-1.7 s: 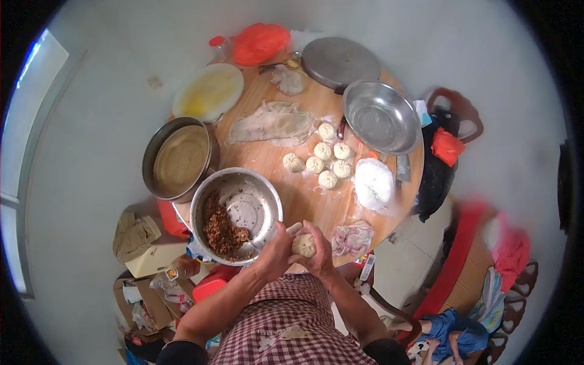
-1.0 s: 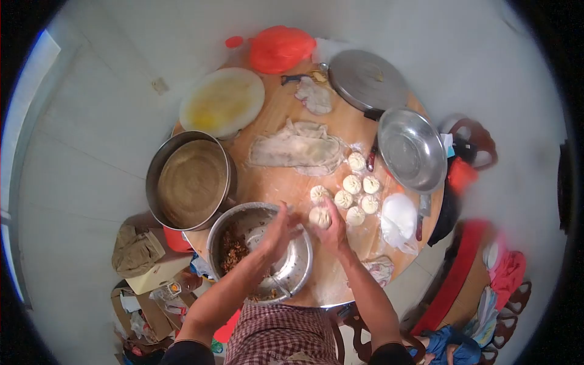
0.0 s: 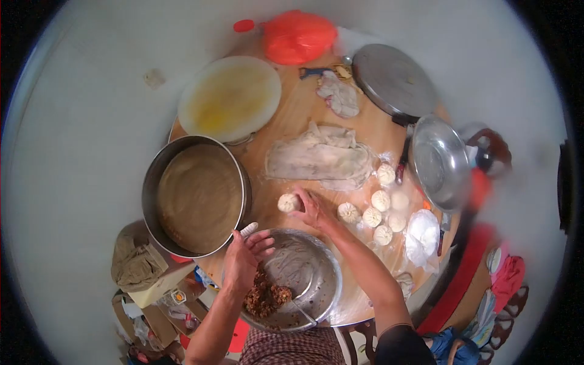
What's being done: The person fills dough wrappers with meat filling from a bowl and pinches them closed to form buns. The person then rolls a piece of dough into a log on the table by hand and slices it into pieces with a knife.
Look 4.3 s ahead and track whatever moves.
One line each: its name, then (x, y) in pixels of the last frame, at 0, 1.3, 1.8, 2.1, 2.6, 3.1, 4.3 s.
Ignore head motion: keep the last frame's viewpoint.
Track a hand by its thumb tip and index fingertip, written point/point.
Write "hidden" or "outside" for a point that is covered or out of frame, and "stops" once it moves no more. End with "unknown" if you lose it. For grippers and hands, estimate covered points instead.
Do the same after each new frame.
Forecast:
thin beige cloth: (319, 157) (305, 120) (302, 94) (303, 74) (288, 113) (279, 128) (272, 125)
steel cleaver: (444, 226) (444, 226) (444, 226) (444, 226) (444, 226) (444, 226) (338, 146)
left hand: (232, 231)/(256, 227) (290, 117)/(288, 112) (301, 83)/(300, 78) (312, 70)/(307, 65) (274, 107)/(271, 103) (272, 156)/(271, 164) (305, 158)/(301, 147)
right hand: (294, 212)/(298, 186) (355, 118)/(360, 115) (322, 134)/(339, 118) (321, 110)/(328, 102) (381, 237)/(379, 240) (417, 250)/(423, 245) (338, 177)/(342, 177)

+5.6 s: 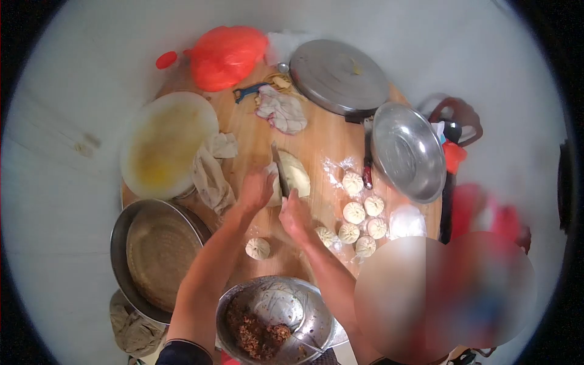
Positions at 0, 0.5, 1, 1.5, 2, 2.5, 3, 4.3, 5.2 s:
smaller piece of dough: (273, 189) (276, 211) (268, 190) (262, 196) (234, 192) (302, 230) (344, 257) (349, 309) (349, 309)
steel cleaver: (280, 172) (297, 190) (299, 205) (285, 200) (244, 209) (356, 243) (342, 293) (410, 299) (432, 222)
left hand: (273, 177)/(271, 173) (274, 221)/(272, 194) (269, 202)/(255, 180) (266, 212)/(249, 187) (208, 182)/(231, 172) (286, 212)/(307, 206) (316, 249)/(345, 244) (406, 291)/(405, 285) (360, 307)/(362, 297)
right hand: (285, 202)/(292, 198) (300, 219)/(308, 218) (310, 237)/(318, 231) (294, 227)/(300, 222) (273, 261)/(277, 253) (372, 286)/(365, 288) (372, 320)/(377, 306) (407, 332)/(402, 326) (429, 246)/(434, 240)

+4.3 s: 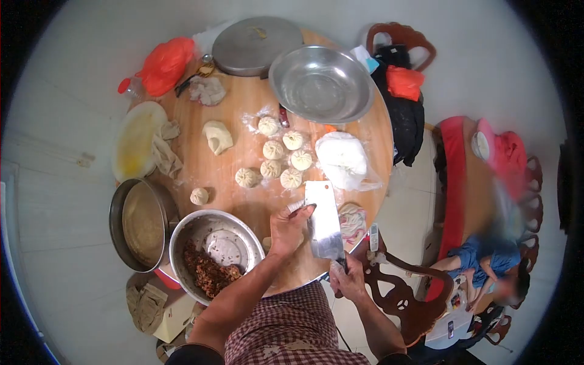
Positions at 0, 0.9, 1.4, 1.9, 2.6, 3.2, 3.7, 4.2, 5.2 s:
thin beige cloth: (166, 149) (166, 149) (166, 149) (166, 149) (217, 136) (192, 101) (211, 152) stops
steel cleaver: (324, 221) (376, 146) (367, 139) stops
steel bowl of meat filling: (217, 257) (217, 257) (217, 257) (217, 257) (217, 257) (217, 257) (217, 257) (218, 258) (179, 100)
left hand: (309, 209)/(310, 203) (291, 239)/(292, 229) (291, 246)/(289, 226) (188, 233)/(187, 220) (190, 151)/(185, 143) (145, 112)/(147, 112) (182, 198)/(185, 194) (162, 266)/(156, 255) (189, 250)/(189, 242)
right hand: (331, 263)/(327, 256) (378, 172)/(384, 165) (319, 150)/(320, 137) (162, 166)/(163, 154) (221, 119)/(231, 121) (203, 72)/(203, 72) (245, 177)/(247, 170) (258, 254)/(267, 253) (195, 112)/(203, 112)

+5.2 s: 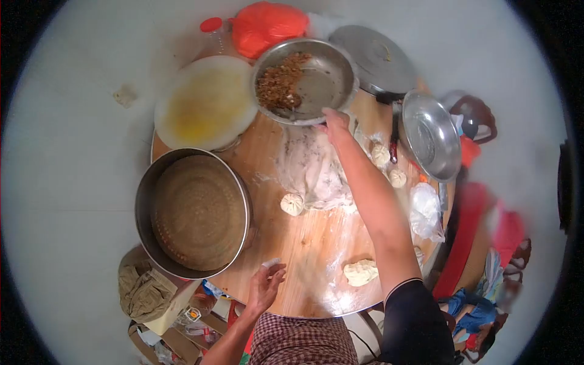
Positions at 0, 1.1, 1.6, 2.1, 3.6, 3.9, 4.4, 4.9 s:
thin beige cloth: (315, 166) (323, 140) (317, 141) stops
smaller piece of dough: (361, 272) (361, 272) (331, 276) (348, 283) (340, 278) (341, 278) (340, 278) (325, 270)
left hand: (280, 271)/(277, 260) (308, 184)/(300, 177) (327, 273)/(331, 262) (331, 267)/(329, 257) (336, 265)/(335, 252) (335, 276)/(331, 263) (333, 269)/(328, 257) (313, 254)/(309, 245)
right hand: (325, 107)/(327, 110) (381, 193)/(382, 186) (331, 286)/(344, 271) (366, 268)/(367, 260) (353, 265)/(343, 255) (353, 273)/(351, 264) (349, 281)/(351, 270) (332, 251)/(332, 246)

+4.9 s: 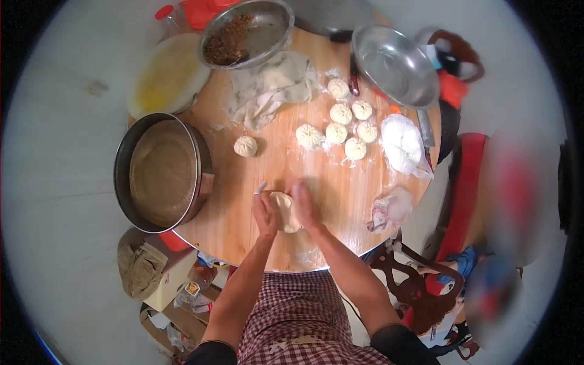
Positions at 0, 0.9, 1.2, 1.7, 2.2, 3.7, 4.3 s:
smaller piece of dough: (286, 212) (299, 221) (285, 213) (293, 209) (284, 220) (288, 216) (287, 227)
left hand: (268, 193)/(266, 186) (279, 208)/(276, 199) (274, 199)/(273, 192) (281, 205)/(278, 194) (263, 204)/(266, 199) (275, 198)/(274, 189) (275, 218)/(276, 208)
right hand: (289, 189)/(290, 185) (296, 236)/(294, 227) (284, 211)/(286, 204) (306, 208)/(310, 191) (301, 222)/(296, 213) (287, 207)/(288, 205) (294, 220)/(290, 210)

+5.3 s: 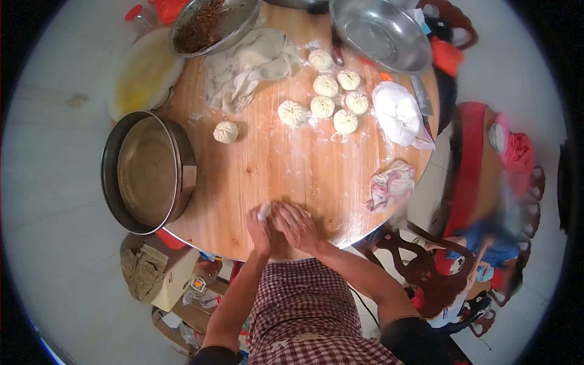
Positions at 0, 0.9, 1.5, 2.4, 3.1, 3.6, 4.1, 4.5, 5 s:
smaller piece of dough: (276, 228) (272, 189) (279, 196) (284, 210) (271, 208) (287, 201) (291, 196) (290, 202) (288, 187)
left hand: (269, 216)/(266, 203) (242, 200)/(278, 171) (245, 196)/(280, 166) (247, 204)/(274, 178) (237, 218)/(263, 198) (326, 253)/(324, 240) (378, 269)/(376, 257) (281, 193)/(269, 173) (293, 202)/(279, 173)
right hand: (283, 227)/(277, 210) (256, 192)/(272, 156) (252, 210)/(269, 169) (281, 177)/(287, 141) (292, 187)/(288, 180) (316, 201)/(316, 191) (331, 196)/(332, 190) (312, 182)/(312, 167) (287, 193)/(290, 166)

